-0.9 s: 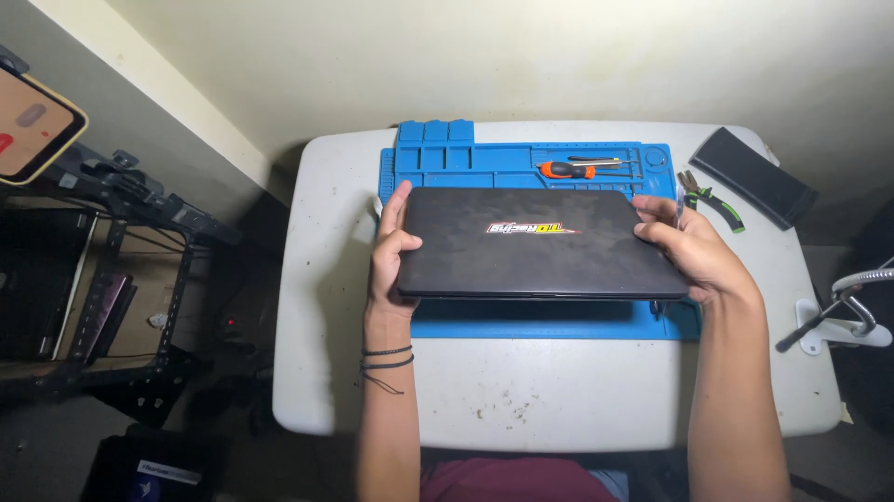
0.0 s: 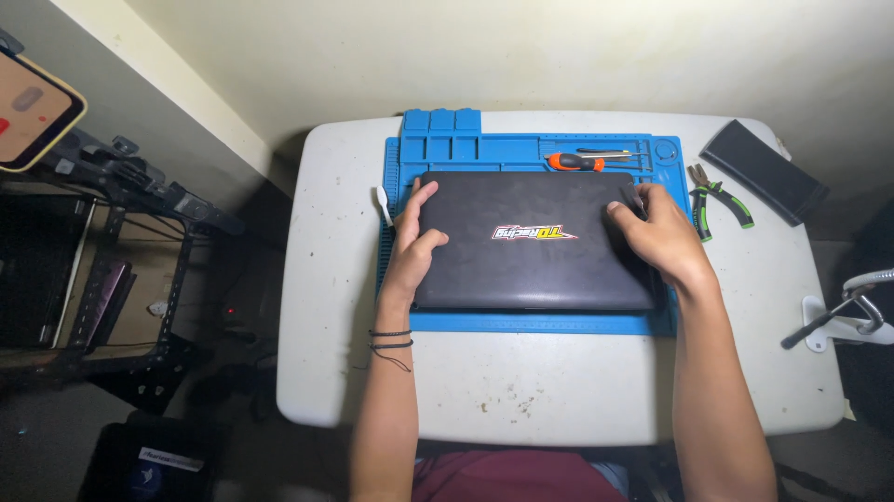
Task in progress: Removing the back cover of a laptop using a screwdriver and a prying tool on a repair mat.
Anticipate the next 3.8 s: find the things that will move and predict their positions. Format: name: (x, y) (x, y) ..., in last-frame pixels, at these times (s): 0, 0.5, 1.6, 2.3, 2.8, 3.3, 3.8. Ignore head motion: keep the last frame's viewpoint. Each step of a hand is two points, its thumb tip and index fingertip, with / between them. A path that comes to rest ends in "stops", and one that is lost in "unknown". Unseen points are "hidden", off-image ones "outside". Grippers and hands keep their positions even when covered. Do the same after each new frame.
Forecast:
left hand: (444, 239)/(437, 182) (445, 236)/(434, 183) (453, 237)/(442, 191) (490, 317)/(494, 256) (490, 315)/(487, 256) (492, 314)/(484, 248) (389, 247)/(405, 196)
right hand: (614, 206)/(640, 193) (614, 202)/(640, 190) (648, 212)/(649, 193) (542, 326)/(528, 241) (529, 317)/(504, 266) (528, 315)/(507, 271) (531, 303)/(530, 279)

